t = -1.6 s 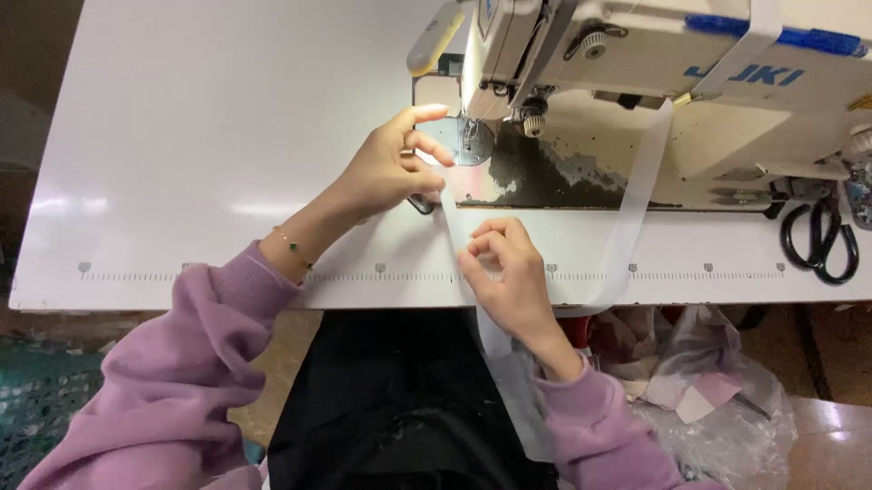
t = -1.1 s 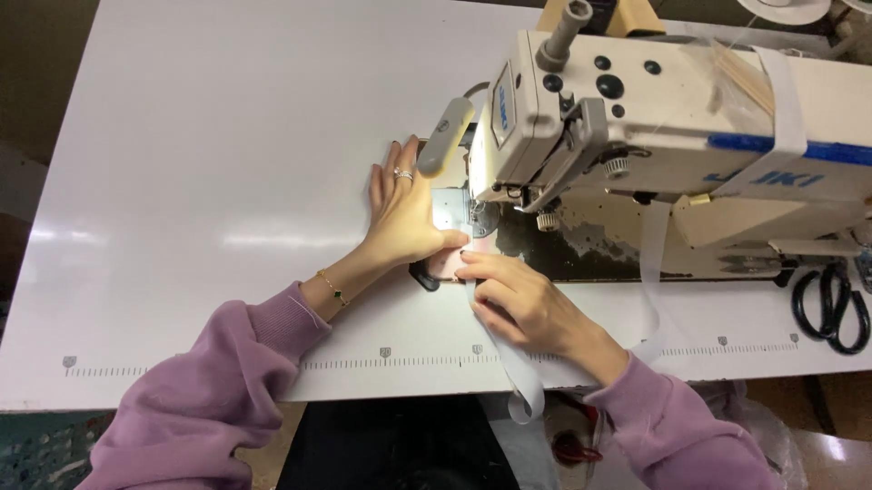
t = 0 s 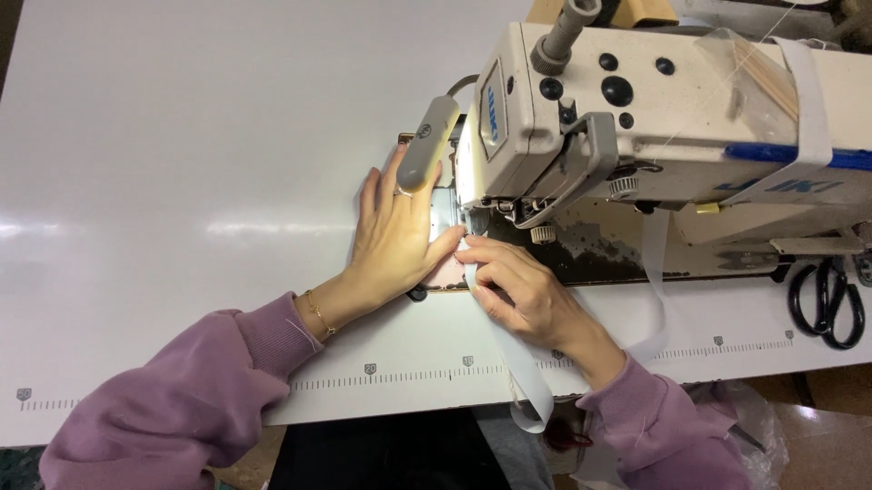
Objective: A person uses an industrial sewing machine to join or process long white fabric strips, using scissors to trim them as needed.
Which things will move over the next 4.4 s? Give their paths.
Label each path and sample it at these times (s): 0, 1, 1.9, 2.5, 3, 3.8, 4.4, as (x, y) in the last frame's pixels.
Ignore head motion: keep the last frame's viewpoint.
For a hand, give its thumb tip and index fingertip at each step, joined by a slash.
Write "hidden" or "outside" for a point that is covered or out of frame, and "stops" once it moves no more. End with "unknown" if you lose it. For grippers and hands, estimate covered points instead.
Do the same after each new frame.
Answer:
long white fabric strip: (520, 365) (522, 366) (524, 365) (492, 367) (488, 377) (513, 391) (564, 452)
left hand: (463, 231)/(437, 166) (456, 258)/(464, 241) (455, 261)/(464, 232) (456, 261)/(461, 232) (448, 298)/(444, 289) (454, 381)/(452, 361) (464, 421)/(474, 404)
right hand: (470, 288)/(480, 290) (468, 289)/(479, 291) (471, 282)/(482, 285) (465, 277)/(473, 278) (477, 363)/(503, 344) (497, 421)/(518, 431) (546, 486)/(566, 460)

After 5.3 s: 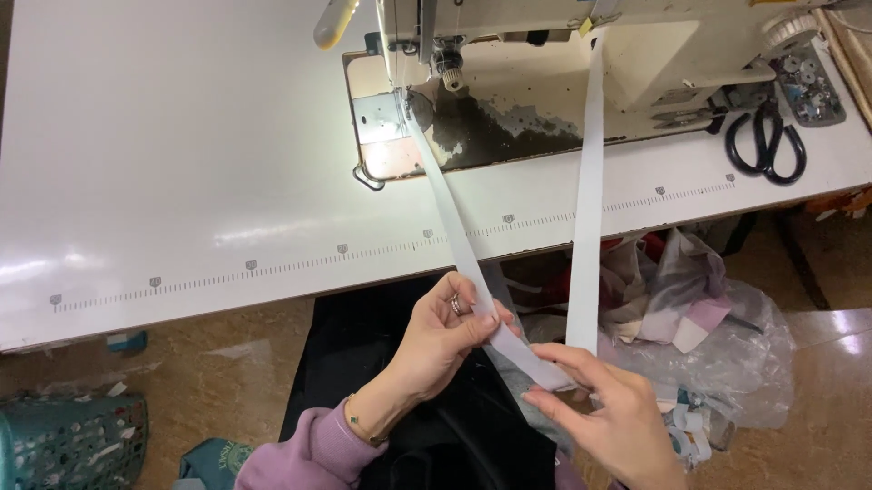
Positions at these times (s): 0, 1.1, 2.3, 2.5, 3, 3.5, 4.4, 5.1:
long white fabric strip: (511, 347) (485, 348) (465, 317) (459, 313) (454, 310) (460, 309) (498, 241) (505, 263)
white cord: hidden (508, 394) (484, 372) (477, 361) (471, 350) (481, 368) (557, 340) (562, 318)
left hand: (494, 317)/(469, 308) (438, 198)/(441, 195) (436, 237)/(459, 229) (435, 241)/(457, 231) (435, 234)/(451, 225) (428, 225)/(453, 219) (424, 155)/(433, 146) (476, 260)/(492, 244)
right hand: (532, 397)/(535, 353) (532, 459)/(577, 485) (482, 423)/(529, 452) (445, 425)/(496, 439) (439, 406)/(490, 417) (445, 435)/(504, 447) (495, 286)/(515, 298) (488, 318)/(506, 286)

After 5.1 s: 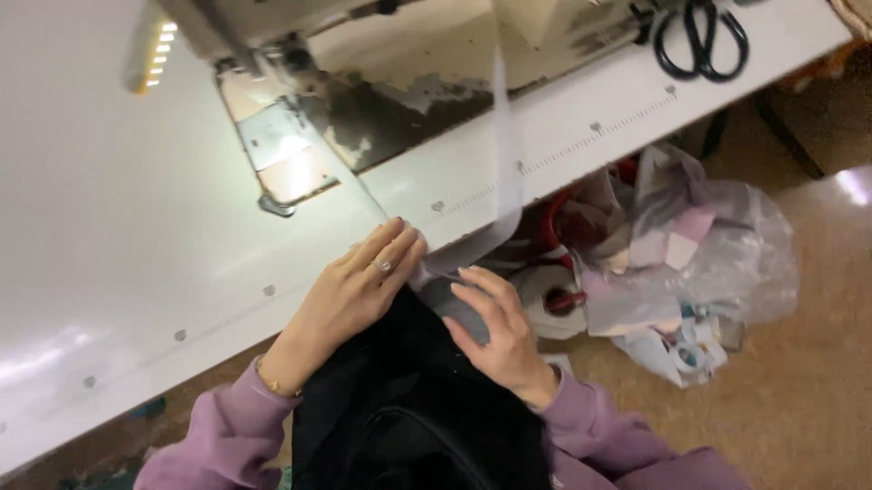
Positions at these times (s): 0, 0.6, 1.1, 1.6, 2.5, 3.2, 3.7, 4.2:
long white fabric strip: (443, 259) (486, 233) (481, 220) (472, 254) (467, 244) (462, 246) (450, 304) (396, 310)
white cord: (514, 301) (519, 279) (480, 293) (483, 314) (554, 257) (527, 258) (493, 283) (394, 256)
left hand: (412, 264)/(423, 242) (454, 257)/(448, 263) (451, 262)/(452, 260) (424, 253)/(449, 263) (438, 243)/(425, 250) (432, 241)/(420, 245) (434, 309)/(441, 298) (415, 354)/(439, 345)
right hand: (447, 314)/(454, 279) (529, 294)/(545, 280) (574, 264)/(576, 257) (536, 315)/(527, 314) (699, 282)/(688, 301) (629, 248)/(622, 263) (559, 266)/(558, 268) (431, 308)/(426, 295)

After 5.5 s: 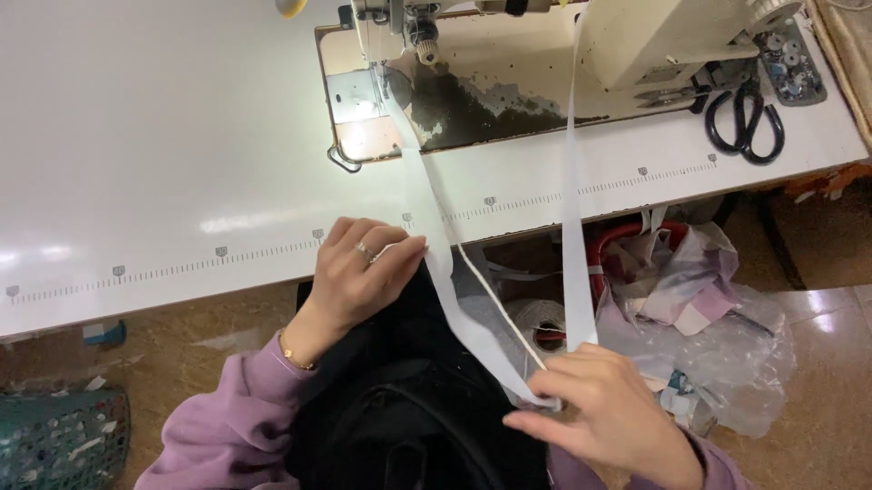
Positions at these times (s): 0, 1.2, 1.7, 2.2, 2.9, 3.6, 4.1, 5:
long white fabric strip: (477, 347) (457, 355) (454, 379) (466, 340) (457, 319) (460, 312) (462, 311) (492, 317)
white cord: (493, 299) (476, 300) (470, 405) (487, 370) (480, 363) (488, 358) (490, 363) (530, 350)
left hand: (425, 250)/(415, 253) (486, 403)/(494, 388) (410, 230)/(416, 224) (413, 187)/(423, 184) (408, 201)/(432, 198) (397, 178)/(428, 167) (401, 177)/(429, 170) (382, 155)/(421, 147)
right hand: (508, 419)/(548, 409) (495, 447)/(498, 392) outside (462, 452)/(534, 477) (457, 434)/(512, 454) (470, 439)/(533, 466) (489, 430)/(542, 461) (505, 440)/(577, 458)

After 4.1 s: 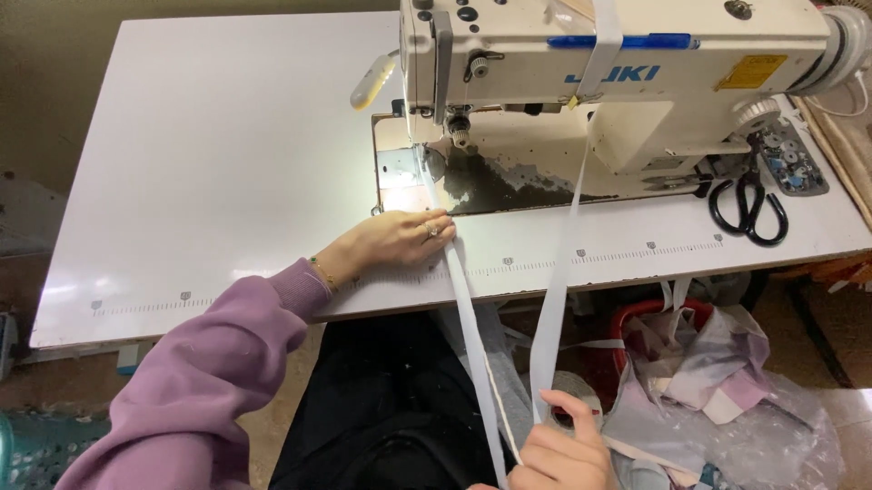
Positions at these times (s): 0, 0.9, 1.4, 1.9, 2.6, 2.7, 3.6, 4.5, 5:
long white fabric strip: (477, 357) (504, 364) (463, 357) (461, 297) (466, 349) (459, 338) (452, 366) (473, 377) (486, 365)
white cord: (499, 402) (534, 386) (480, 383) (474, 291) (485, 262) (493, 266) (525, 286) (490, 397) (509, 379)
left hand: (430, 235)/(455, 231) (416, 216)/(450, 211) (440, 243)/(456, 233) (420, 209)/(452, 197) (460, 333)/(469, 318) (456, 339)/(457, 312) (447, 365)/(427, 342) (434, 239)/(444, 232) (422, 223)/(454, 209)
right hand: (494, 465)/outside (508, 468)/outside (457, 426)/(502, 450) (463, 338)/(494, 364) (517, 332)/(509, 327) (536, 332)/(520, 331) (530, 361)/(530, 339) (463, 479)/outside (489, 450)/(537, 482)

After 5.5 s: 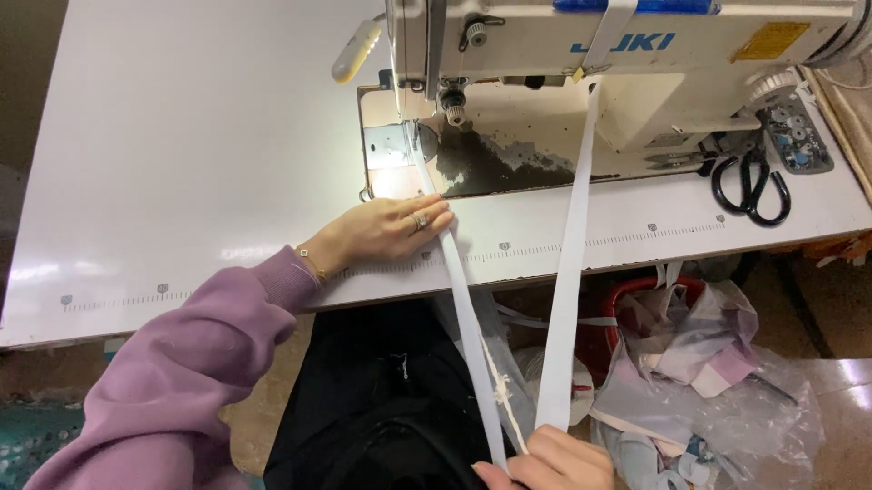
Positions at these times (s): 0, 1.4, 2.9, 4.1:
long white fabric strip: (474, 351) (461, 275) (456, 317) (460, 307)
white cord: (500, 388) (475, 267) (613, 406) (511, 309)
red-handled scissors: (582, 388) (582, 388) (582, 388) (700, 406)
left hand: (422, 222)/(452, 217) (416, 198)/(448, 184) (454, 280)/(468, 253) (555, 378)/(557, 371)
right hand: (474, 451)/outside (451, 305)/(484, 330) outside (761, 406)/(733, 422)

